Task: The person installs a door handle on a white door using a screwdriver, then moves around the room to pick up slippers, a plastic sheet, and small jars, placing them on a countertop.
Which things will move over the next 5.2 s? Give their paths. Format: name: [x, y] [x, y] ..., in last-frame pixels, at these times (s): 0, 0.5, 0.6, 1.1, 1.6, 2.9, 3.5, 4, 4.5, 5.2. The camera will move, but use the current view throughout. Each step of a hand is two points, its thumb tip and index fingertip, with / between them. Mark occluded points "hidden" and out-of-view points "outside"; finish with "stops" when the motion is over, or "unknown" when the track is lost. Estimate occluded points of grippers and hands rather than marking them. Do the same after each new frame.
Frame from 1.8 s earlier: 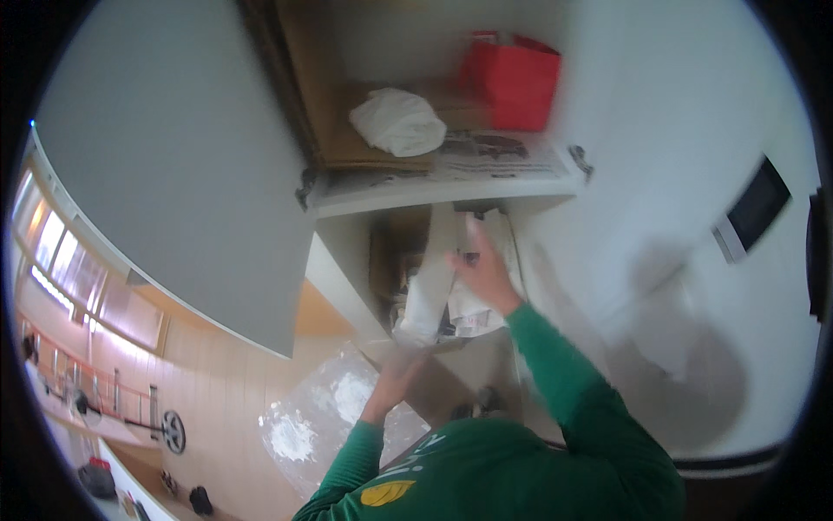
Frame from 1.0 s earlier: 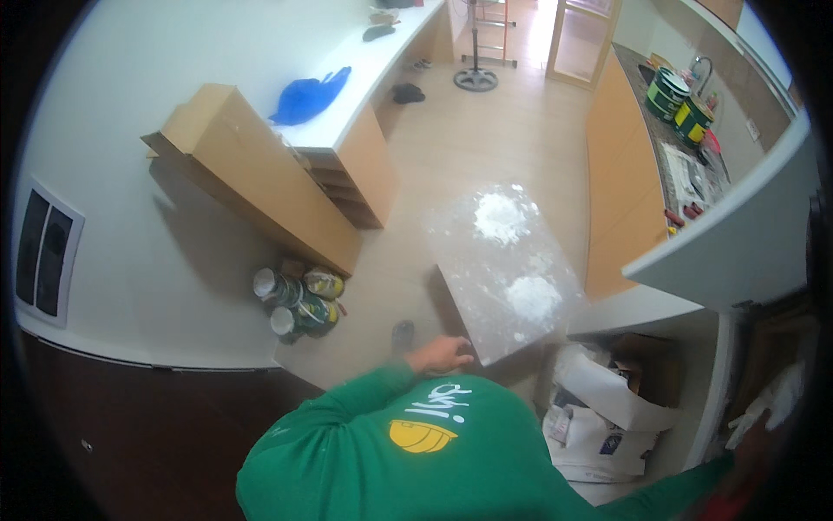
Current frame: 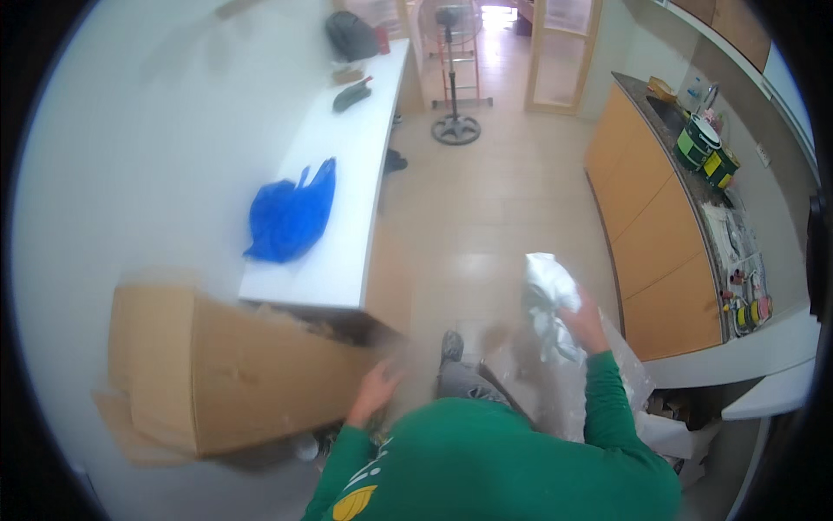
white cloth: [552, 302] [493, 206] [503, 211] [565, 269] [575, 177] [508, 52] [530, 52] [536, 41] [514, 23] outside
left hand: [404, 373]/[394, 361] [432, 246]/[426, 241] [444, 227]/[439, 224] [512, 124]/[512, 123] [520, 95]/[515, 97] [490, 32]/[484, 36] [497, 20]/[494, 23] [494, 13]/[493, 16] [462, 18]/[460, 22] [420, 19]/[420, 21]
right hand: [562, 312]/[572, 284] [498, 228]/[507, 209] [507, 231]/[518, 216] [560, 269]/[577, 279] [572, 178]/[582, 183] [512, 55]/[512, 56] [531, 55]/[536, 57] [536, 45]/[542, 49] [517, 27]/[521, 28] outside

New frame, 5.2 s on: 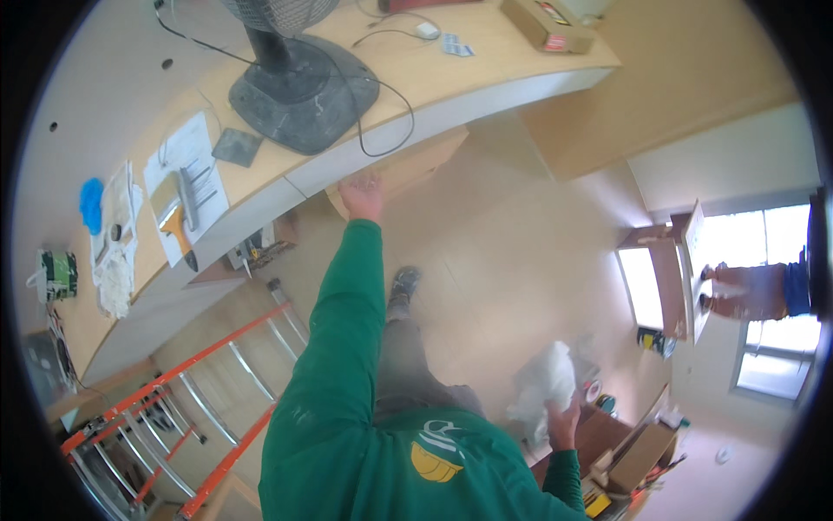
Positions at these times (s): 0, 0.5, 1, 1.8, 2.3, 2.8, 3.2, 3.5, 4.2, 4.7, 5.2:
white cloth: [547, 384] [554, 307] [575, 259] [460, 148] [457, 133] hidden hidden hidden hidden hidden hidden
white desk drawer: [388, 139] [387, 153] [422, 208] [431, 235] [418, 196] [383, 143] [383, 143] [383, 143] [383, 143] [383, 143] hidden
left hand: [341, 181]/[356, 174] [335, 198]/[350, 179] [374, 259]/[381, 245] [399, 281]/[408, 270] [386, 228]/[402, 222] [411, 171]/[413, 173] [410, 206]/[410, 206] [408, 336]/[403, 332] [390, 453]/[387, 450] [368, 512]/[369, 509] [306, 514]/[310, 509]
right hand: [550, 405]/[564, 384] [567, 333]/[575, 306] [590, 299]/[594, 262] [468, 191]/[471, 152] [494, 234]/[498, 208] [534, 317]/[537, 308] [536, 357]/[536, 352] [529, 334]/[528, 332] [454, 348]/[455, 345] [354, 434]/[356, 425] [236, 443]/[237, 435]

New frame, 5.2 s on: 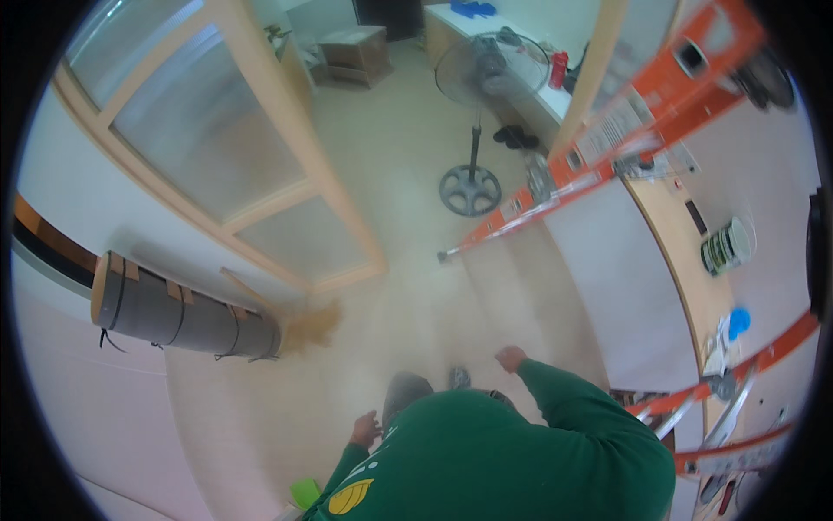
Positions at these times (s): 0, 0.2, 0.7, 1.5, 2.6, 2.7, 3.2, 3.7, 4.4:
left hand: [377, 414]/[376, 412] [397, 348]/[397, 352] [375, 164]/[376, 166] [344, 64]/[346, 69] [390, 11]/[390, 14] [391, 5]/[391, 8] [385, 5]/[386, 8] [360, 5]/[359, 8] outside
right hand: [496, 362]/[501, 363] [443, 278]/[445, 278] [365, 180]/[370, 184] [438, 152]/[436, 151] [433, 45]/[433, 49] [422, 38]/[424, 42] [419, 33]/[421, 35] [408, 31]/[410, 32] [313, 17]/[310, 19]

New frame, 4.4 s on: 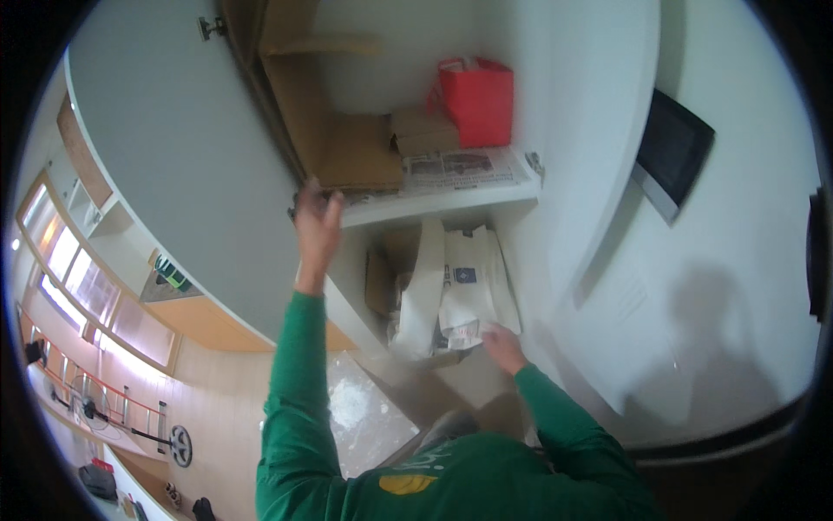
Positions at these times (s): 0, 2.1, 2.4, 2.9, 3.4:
flattened cardboard sheets: [312, 124] outside [288, 495] outside outside
right hand: [484, 337]/[485, 327] [329, 284]/[323, 235] [334, 327]/[325, 269] [311, 435]/[269, 418] outside

